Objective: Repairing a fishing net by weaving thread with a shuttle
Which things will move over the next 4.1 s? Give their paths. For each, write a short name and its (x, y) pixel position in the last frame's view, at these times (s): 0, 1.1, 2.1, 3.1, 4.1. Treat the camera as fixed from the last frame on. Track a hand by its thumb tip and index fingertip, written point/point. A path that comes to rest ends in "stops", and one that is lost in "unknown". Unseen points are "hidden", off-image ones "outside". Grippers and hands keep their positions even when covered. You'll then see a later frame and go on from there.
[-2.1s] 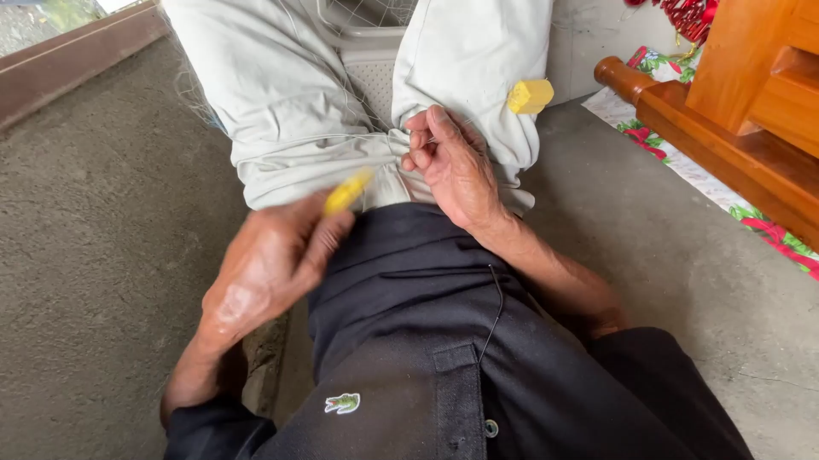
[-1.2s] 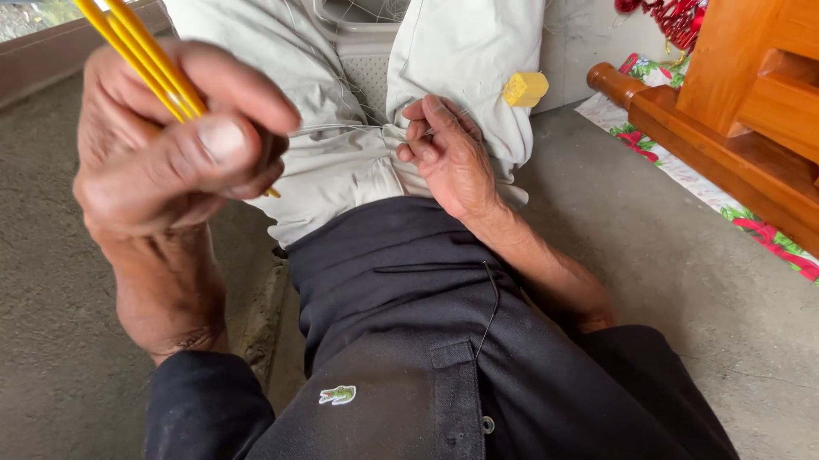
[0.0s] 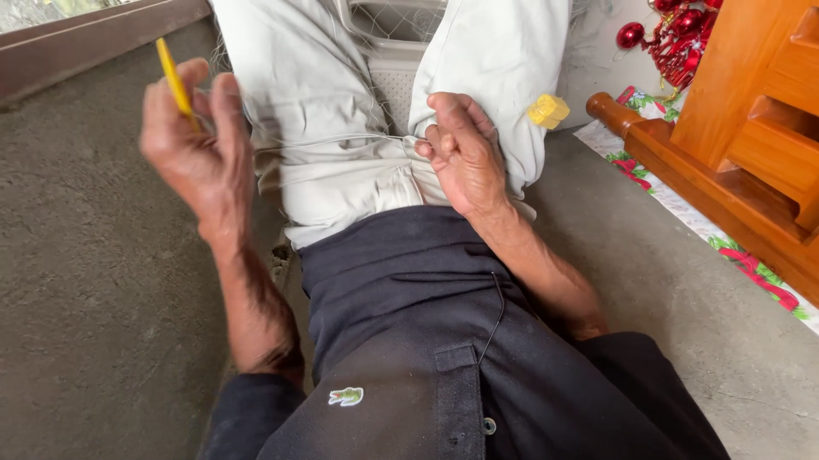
yellow netting shuttle: (178, 89) (140, 152) (293, 124) hidden (245, 126)
wire rod with yellow block end: (548, 111) (557, 105) (536, 145) (533, 151) (512, 149)
clear nylon fishing net: (394, 96) (233, 88) hidden hidden hidden
gray plastic stool: (394, 83) (394, 83) hidden (418, 79) (384, 76)
left hand: (219, 74)/(210, 70) (189, 126)/(176, 122) (309, 138)/(325, 137) (321, 160)/(327, 151) (273, 126)/(279, 144)
right hand: (449, 109)/(437, 98) (506, 122)/(523, 81) (525, 148)/(536, 112) (559, 139)/(527, 128) (490, 164)/(488, 150)

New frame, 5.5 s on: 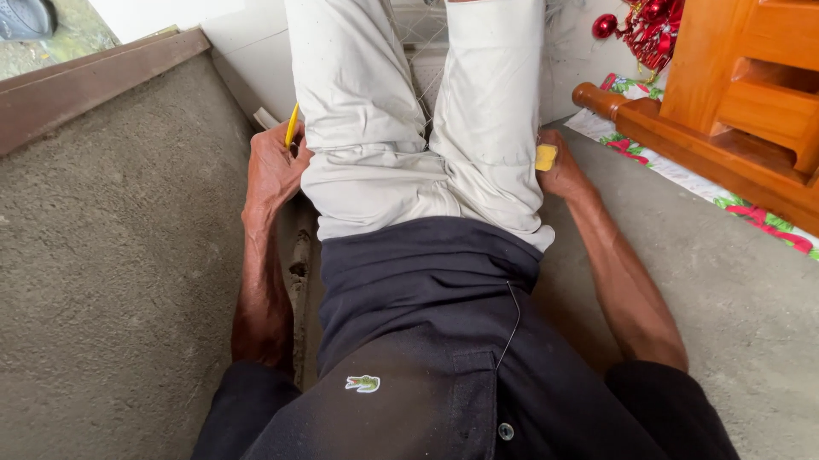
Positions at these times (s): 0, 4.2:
yellow netting shuttle: (292, 130) (358, 42)
wire rod with yellow block end: (545, 157) (541, 122)
clear nylon fishing net: (420, 70) (403, 71)
gray plastic stool: (429, 83) (415, 73)
left hand: (306, 137)/(307, 153) (359, 20)/(340, 45)
right hand: (528, 149)/(527, 158) (466, 25)/(452, 25)

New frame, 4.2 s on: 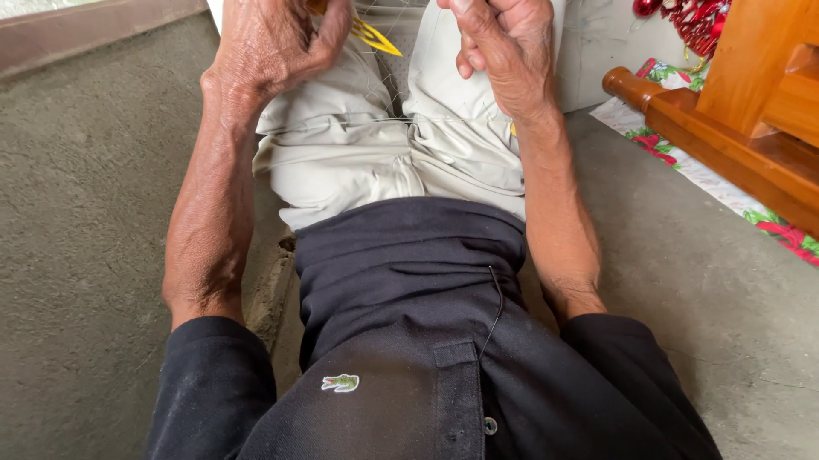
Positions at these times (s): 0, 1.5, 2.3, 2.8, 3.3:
yellow netting shuttle: (343, 20) hidden hidden (372, 24) (401, 43)
clear nylon fishing net: (399, 51) (403, 59) (393, 73) (383, 67) (394, 91)
right hand: (459, 5)/(444, 3) (417, 15)/(408, 30) (425, 27)/(420, 18) (438, 48)/(443, 9) (444, 34)/(431, 24)

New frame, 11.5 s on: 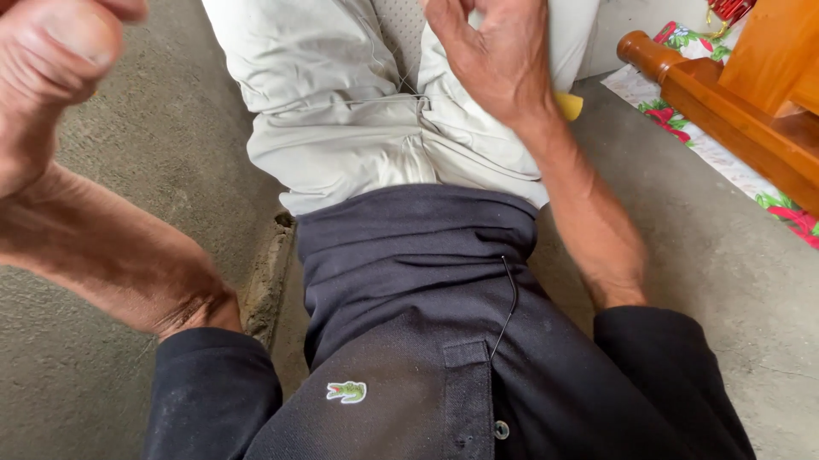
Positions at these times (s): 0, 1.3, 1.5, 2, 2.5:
yellow netting shuttle: hidden (309, 18) (340, 13) (421, 18) (572, 268)
clear nylon fishing net: (404, 51) (399, 30) (396, 31) (399, 25) (401, 19)
left hand: (83, 35)/(108, 19) outside (367, 8)/outside (459, 1)/outside (582, 285)/(603, 281)
right hand: outside/(444, 25) outside outside outside (469, 54)/(453, 55)

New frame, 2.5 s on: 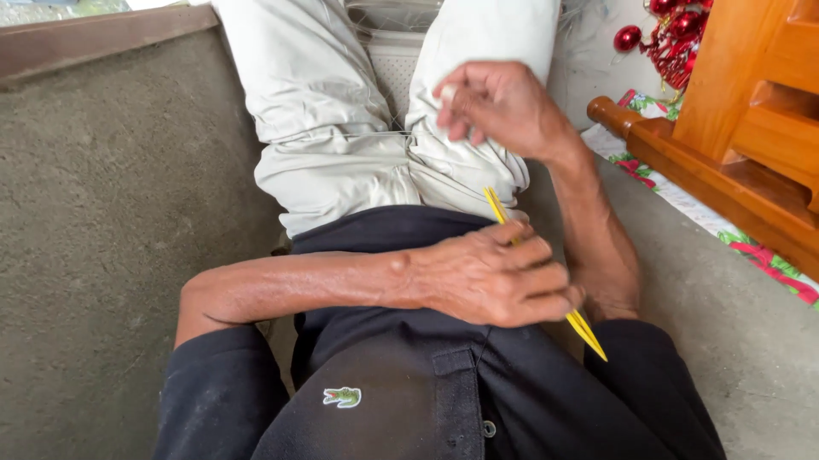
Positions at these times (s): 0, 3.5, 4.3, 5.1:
yellow netting shuttle: (546, 275) (74, 59) (285, 123) (340, 62)
clear nylon fishing net: (394, 70) (392, 92) (397, 95) (404, 76)
left hand: (556, 291)/(574, 284) (166, 74)/(120, 91) (330, 78)/(323, 85) (377, 40)/(371, 41)
right hand: (451, 98)/(438, 100) (429, 64)/(414, 46) (428, 113)/(412, 108) (432, 111)/(418, 105)

